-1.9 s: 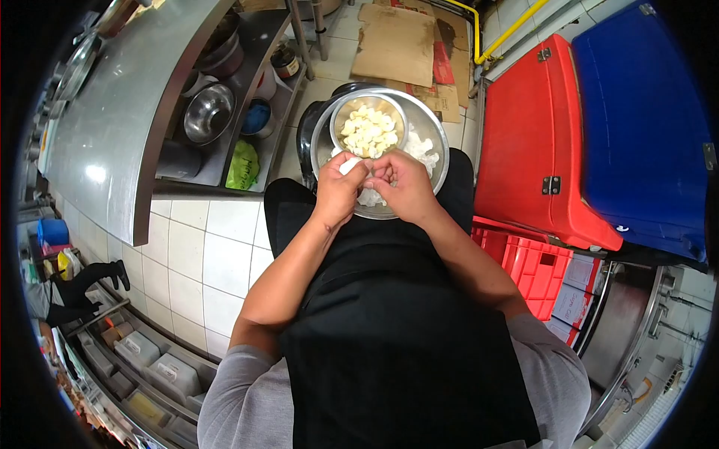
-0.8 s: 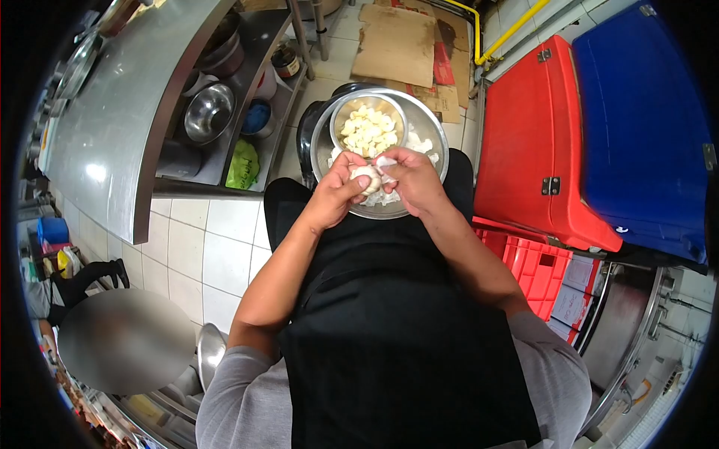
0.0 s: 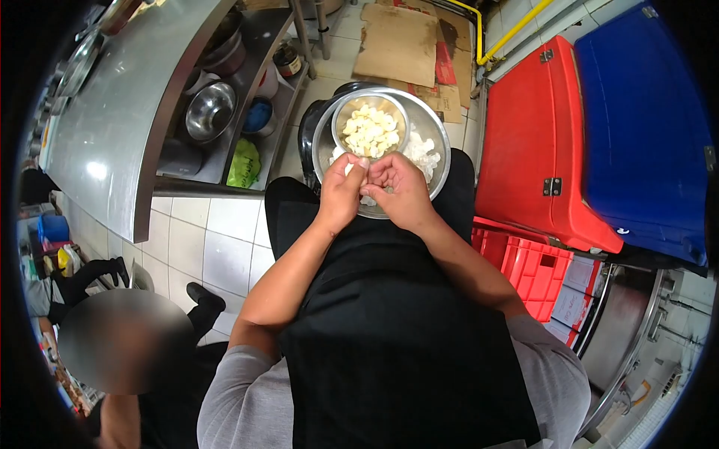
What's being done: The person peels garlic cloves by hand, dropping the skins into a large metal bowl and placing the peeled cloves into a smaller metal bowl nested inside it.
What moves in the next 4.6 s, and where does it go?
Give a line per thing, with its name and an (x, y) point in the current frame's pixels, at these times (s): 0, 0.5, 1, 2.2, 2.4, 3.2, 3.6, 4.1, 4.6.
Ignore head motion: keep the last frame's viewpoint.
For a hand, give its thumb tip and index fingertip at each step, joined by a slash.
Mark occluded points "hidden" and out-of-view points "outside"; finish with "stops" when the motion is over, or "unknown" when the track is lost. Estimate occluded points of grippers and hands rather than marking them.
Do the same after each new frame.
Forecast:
white garlic bulb: (354, 169) (360, 172) (368, 183) (373, 186) (346, 165) (359, 159) (361, 159) (359, 158) (363, 179)
left hand: (366, 164)/(366, 162) (361, 158)/(371, 163) (379, 186)/(365, 151) (379, 204)/(380, 179) (360, 168)/(362, 160) (366, 137)/(370, 144) (371, 142)/(369, 151) (371, 171)/(361, 151) (374, 189)/(366, 174)
right hand: (364, 188)/(370, 172) (363, 190)/(364, 157) (373, 173)/(371, 172) (385, 170)/(381, 162) (392, 153)/(381, 141) (374, 140)/(372, 137) (379, 148)/(374, 142) (369, 155)/(366, 148) (373, 178)/(375, 163)

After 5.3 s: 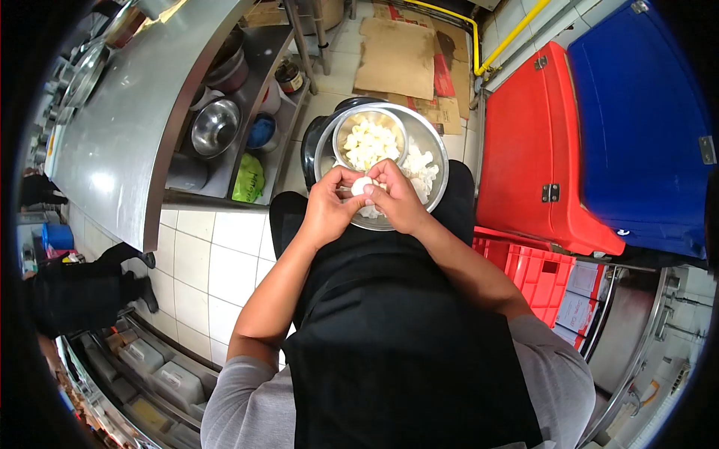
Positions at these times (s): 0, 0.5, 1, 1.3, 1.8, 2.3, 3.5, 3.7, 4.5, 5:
white garlic bulb: (362, 186) (365, 187) (367, 188) (367, 189) (364, 184) (342, 157) (366, 199) (373, 195) (376, 154) hidden
left hand: (372, 199)/(362, 178) (373, 199)/(369, 179) (374, 200)/(367, 181) (372, 199)/(367, 181) (370, 197)/(367, 175) (353, 165)/(347, 146) (377, 206)/(369, 201) (375, 198)/(370, 198) (373, 154)/(378, 171) (366, 196)/(365, 193)
right hand: (370, 187)/(368, 182) (376, 184)/(377, 177) (376, 186)/(379, 179) (372, 189)/(375, 178) (368, 182)/(375, 175) (376, 136)/(376, 132) (378, 190)/(380, 189) (381, 188)/(379, 186) (376, 162)/(374, 153) (405, 148)/(401, 141)

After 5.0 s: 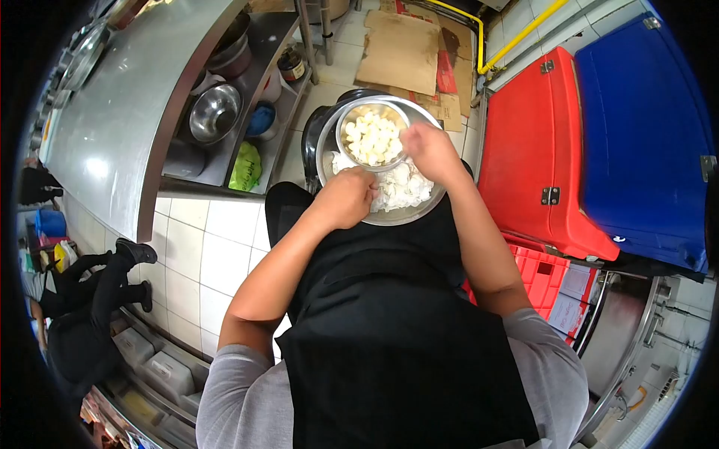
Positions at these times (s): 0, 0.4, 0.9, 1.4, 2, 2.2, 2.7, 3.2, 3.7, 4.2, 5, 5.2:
white garlic bulb: hidden hidden hidden (366, 182) (354, 169) (333, 160) (332, 165) (323, 172) (345, 171) (343, 169) (375, 180) (368, 183)
left hand: (369, 190)/(368, 187) (381, 190)/(380, 183) (368, 208)/(375, 199) (371, 184)/(373, 177) (359, 175)/(351, 161) (337, 161)/(329, 151) (334, 167)/(328, 152) (323, 170)/(320, 159) (347, 171)/(344, 159) (340, 169)/(341, 160) (384, 184)/(385, 174) (375, 175)/(381, 170)
right hand: (410, 142)/(406, 135) (414, 194)/(410, 182) (394, 200)/(389, 186) (409, 165)/(410, 166) (399, 174)/(402, 163) (386, 158)/(393, 143) (401, 179)/(402, 171) (384, 164)/(381, 164) (383, 164)/(399, 155) (406, 166)/(400, 159) (385, 181)/(393, 182) (396, 184)/(400, 188)

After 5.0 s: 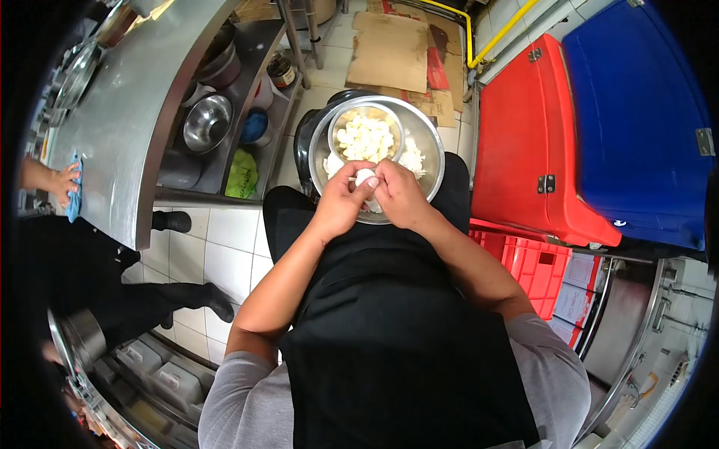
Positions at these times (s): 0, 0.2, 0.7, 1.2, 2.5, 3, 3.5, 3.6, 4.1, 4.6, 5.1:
left hand: (374, 181)/(375, 172) (365, 173)/(370, 168) (363, 169)/(367, 170) (355, 174)/(356, 177) (366, 178)/(368, 182) (358, 170)/(369, 170) (369, 180)/(369, 182) (370, 177)/(368, 178) (373, 176)/(366, 173) (366, 181)/(364, 166) (366, 170)/(371, 162)
right hand: (375, 179)/(383, 179) (387, 181)/(391, 185) (359, 196)/(374, 180) (365, 190)/(361, 175) (371, 194)/(376, 195) (394, 179)/(391, 167) (372, 198)/(370, 184) (367, 204)/(367, 184) (372, 195)/(367, 176) (374, 172)/(371, 168) (376, 188)/(375, 169)

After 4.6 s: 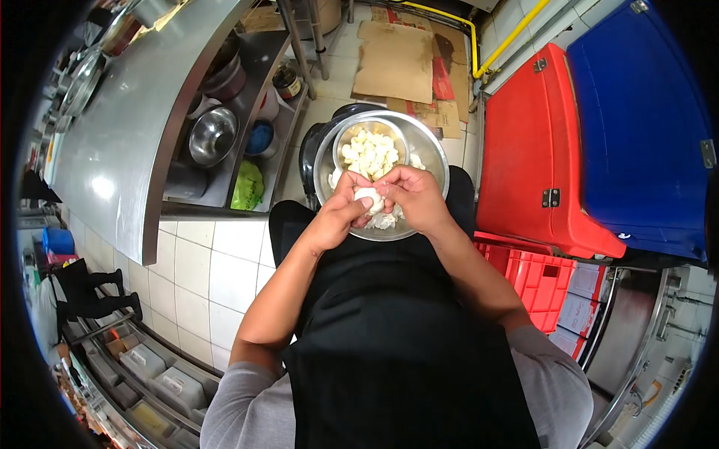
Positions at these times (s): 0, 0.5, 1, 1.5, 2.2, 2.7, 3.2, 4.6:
white garlic bulb: (368, 200) (365, 191) (367, 198) (362, 192) (371, 200) (365, 199) (371, 197) (358, 167)
left hand: (369, 200)/(368, 185) (370, 188)/(375, 180) (378, 192)/(379, 190) (367, 193)/(368, 181) (373, 191)/(375, 189) (356, 192)/(372, 188) (367, 196)/(371, 190) (362, 156)/(365, 158)
right hand: (378, 190)/(375, 187) (380, 207)/(378, 188) (375, 208)/(375, 191) (396, 188)/(395, 184) (375, 209)/(375, 191) (407, 192)/(404, 180) (375, 200)/(376, 189) (377, 171)/(376, 151)

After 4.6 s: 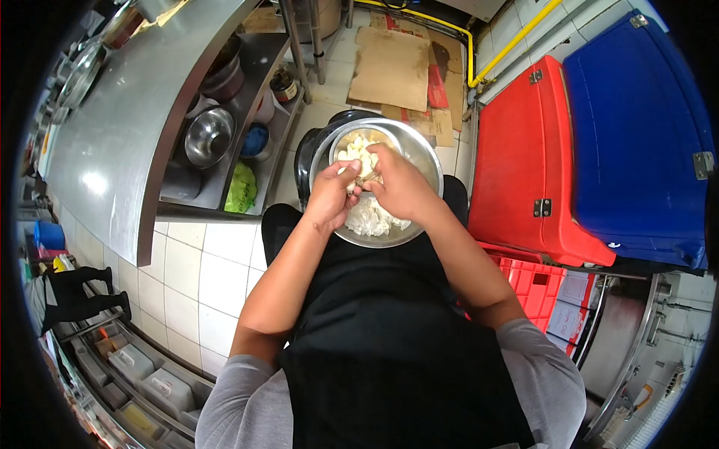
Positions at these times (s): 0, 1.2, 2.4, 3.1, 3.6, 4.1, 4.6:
white garlic bulb: (355, 174) (355, 177) (342, 161) (356, 185) (358, 179) stops
left hand: (359, 163)/(362, 166) (370, 178)/(370, 171) (360, 161)/(340, 140) (363, 201)/(362, 172) (366, 194)/(363, 170) (363, 189)/(361, 169) (361, 186)/(360, 165)
right hand: (373, 178)/(373, 159) (381, 162)/(373, 167) (376, 157)/(372, 147) (362, 181)/(362, 178) (371, 174)/(366, 174) (368, 176)/(362, 169) (362, 173)/(361, 168)

